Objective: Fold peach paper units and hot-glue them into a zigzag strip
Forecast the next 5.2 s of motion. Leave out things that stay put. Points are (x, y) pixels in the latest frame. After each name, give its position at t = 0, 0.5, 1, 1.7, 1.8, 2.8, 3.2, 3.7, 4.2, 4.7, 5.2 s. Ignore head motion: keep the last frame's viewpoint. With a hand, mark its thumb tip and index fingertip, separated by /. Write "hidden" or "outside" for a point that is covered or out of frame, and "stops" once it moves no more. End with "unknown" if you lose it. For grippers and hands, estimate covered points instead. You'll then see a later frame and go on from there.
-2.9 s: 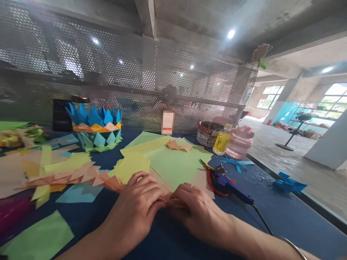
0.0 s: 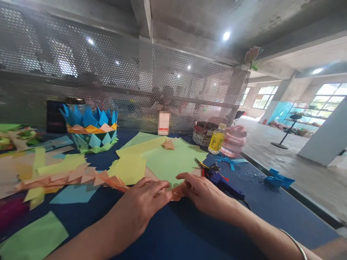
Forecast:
peach paper zigzag strip: (92, 177) (91, 175) (92, 176) (86, 175) (86, 176) (89, 171) (90, 170) (89, 169) (88, 168) (87, 168) (79, 176)
folded peach paper unit: (179, 190) (181, 182) stops
dark blue hot glue gun: (223, 183) (220, 180) (217, 179) (225, 156) (222, 158) (195, 189) (194, 190) (194, 190) (193, 191) (193, 192) (195, 189)
left hand: (152, 198)/(173, 194) (150, 194)/(173, 192) (154, 193)/(172, 193) (152, 190)/(168, 192) (152, 189)/(167, 192) (148, 187)/(165, 187) (147, 188)/(164, 190) (145, 188)/(163, 189) (146, 186)/(162, 189) (144, 188)/(160, 191) (142, 187)/(160, 186)
right hand: (186, 185)/(177, 178) (199, 173)/(196, 166) (220, 186)/(220, 173) (218, 161)/(218, 160) (213, 164)/(212, 164) (194, 204)/(193, 202) (194, 204)/(194, 204) (194, 206)/(197, 205) (193, 205)/(195, 203) (191, 203)/(199, 205) (197, 199)/(201, 203)

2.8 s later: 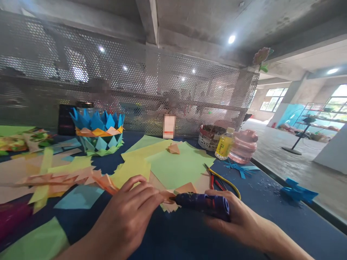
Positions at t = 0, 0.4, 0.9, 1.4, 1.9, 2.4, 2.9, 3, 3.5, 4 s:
peach paper zigzag strip: (93, 178) (94, 177) (94, 176) (92, 175) (91, 175) (83, 183) (81, 182) (82, 185) (78, 192) (78, 192)
dark blue hot glue gun: (205, 203) (205, 205) (204, 204) (203, 205) (202, 207) (206, 203) (206, 206) (203, 209) stops
left hand: (153, 198)/(171, 198) (152, 198)/(170, 201) (150, 198)/(169, 199) (151, 197)/(168, 200) (149, 198)/(166, 201) (146, 197)/(166, 196) (149, 197)/(166, 197) (151, 199)/(166, 201) (151, 203)/(166, 201) (149, 201)/(164, 200)
right hand: (204, 219)/(202, 216) (204, 220)/(203, 218) (204, 222)/(206, 220) (202, 220)/(204, 217) (200, 218)/(208, 220) (207, 213)/(211, 218) (205, 217)/(212, 221) (203, 220)/(210, 223) (201, 220)/(203, 220) (202, 218)/(207, 220)

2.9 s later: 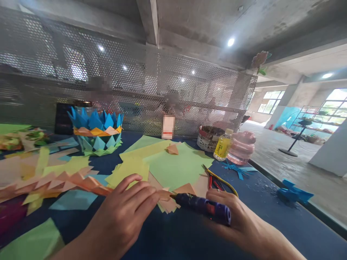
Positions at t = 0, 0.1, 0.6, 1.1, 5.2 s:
peach paper zigzag strip: (79, 182) (79, 185) (74, 193) (74, 192) (75, 181)
left hand: (147, 197)/(165, 198) (149, 200)/(165, 201) (150, 204)/(165, 202) (148, 202)/(162, 201) unknown
right hand: (204, 218)/(210, 222) (201, 221)/(208, 224) (199, 221)/(202, 221) (201, 218)/(205, 221) (262, 14)/(250, 17)

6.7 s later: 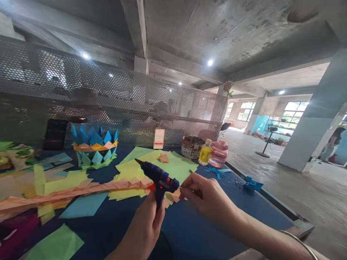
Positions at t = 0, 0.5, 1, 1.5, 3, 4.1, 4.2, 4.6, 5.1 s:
peach paper zigzag strip: (82, 191) (82, 191) (82, 191) (82, 191) (82, 191) (82, 191) (82, 191) (82, 191) (114, 188)
dark blue hot glue gun: (159, 178) (160, 179) (160, 179) (159, 179) (250, 206) (248, 194) (252, 194) (255, 194) (240, 187)
long translucent glue stick: (183, 189) (248, 250) (235, 247) (180, 189) (304, 258) (315, 239) (301, 230) (304, 231) (300, 208)
left hand: (162, 201)/(165, 194) (164, 205)/(166, 194) (164, 202)/(167, 198) (164, 204)/(167, 198) outside (174, 203)/(173, 207) (173, 197)/(172, 200) (174, 195)/(175, 193) (180, 198)/(175, 201)
right hand: (182, 190)/(183, 194) (182, 191)/(180, 175) (179, 189)/(178, 181) (180, 192)/(187, 208) (245, 213)/(240, 219) (251, 201)/(247, 209) (254, 201)/(250, 209) (258, 202)/(251, 208) (238, 193)/(230, 194)

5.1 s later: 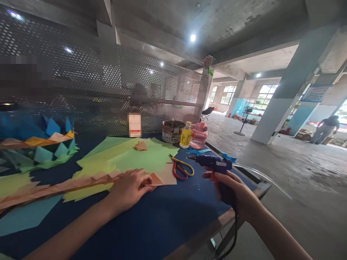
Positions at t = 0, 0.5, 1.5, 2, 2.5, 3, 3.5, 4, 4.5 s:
peach paper zigzag strip: (73, 186) (55, 187) (34, 189) (23, 195) (35, 188) (43, 184) (44, 183) (44, 183) (41, 182)
folded peach paper unit: (155, 179) (149, 175) (156, 167) stops
dark blue hot glue gun: (214, 165) (181, 152) (179, 145) (165, 153) (157, 166) (157, 171) (157, 171) (159, 171) (161, 168)
long translucent glue stick: (266, 177) (221, 142) (207, 142) (204, 141) (202, 153) (201, 156) (200, 156) (202, 157) (207, 154)
left hand: (155, 183)/(151, 187) (144, 175)/(144, 181) (136, 165)/(144, 161) (121, 178)/(121, 181) (124, 177)/(128, 183) (128, 177)/(134, 179) (128, 176)/(135, 179) (126, 175)/(129, 182) (124, 174)/(127, 178)
right hand: (212, 171)/(205, 172) (179, 158)/(178, 169) (178, 151)/(182, 167) (163, 161)/(164, 170) (157, 175)/(159, 177) (158, 181)/(163, 185) (158, 181)/(158, 181) (160, 180)/(167, 184) (163, 177)/(170, 182)

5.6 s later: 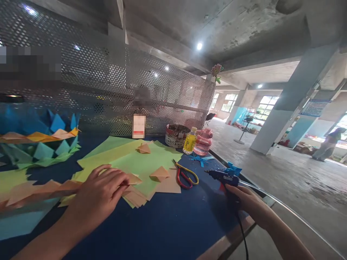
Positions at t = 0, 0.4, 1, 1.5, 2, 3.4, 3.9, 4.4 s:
peach paper zigzag strip: (54, 188) (54, 189) (48, 191) (34, 193) (30, 199) (26, 204) (19, 199) (18, 193)
folded peach paper unit: (159, 173) (159, 173) (159, 173) (161, 173) (158, 174) (148, 188) (147, 191) (146, 192)
dark blue hot glue gun: (225, 179) (224, 184) (221, 188) (217, 193) stops
long translucent glue stick: (287, 209) (290, 206) (261, 220) stops
left hand: (127, 183)/(125, 187) (127, 183)/(126, 187) (132, 183)/(126, 189) (130, 182)/(126, 188) (129, 181)/(127, 189) (135, 184)/(132, 192) (131, 185)/(130, 195) (131, 185)/(128, 196)
right hand: (224, 183)/(223, 192) (224, 187)/(229, 202) (197, 182)/(196, 188) (158, 173)/(159, 166) (155, 174)/(153, 176) (147, 186)/(147, 191) (148, 188)/(146, 193) (146, 189)/(146, 193)

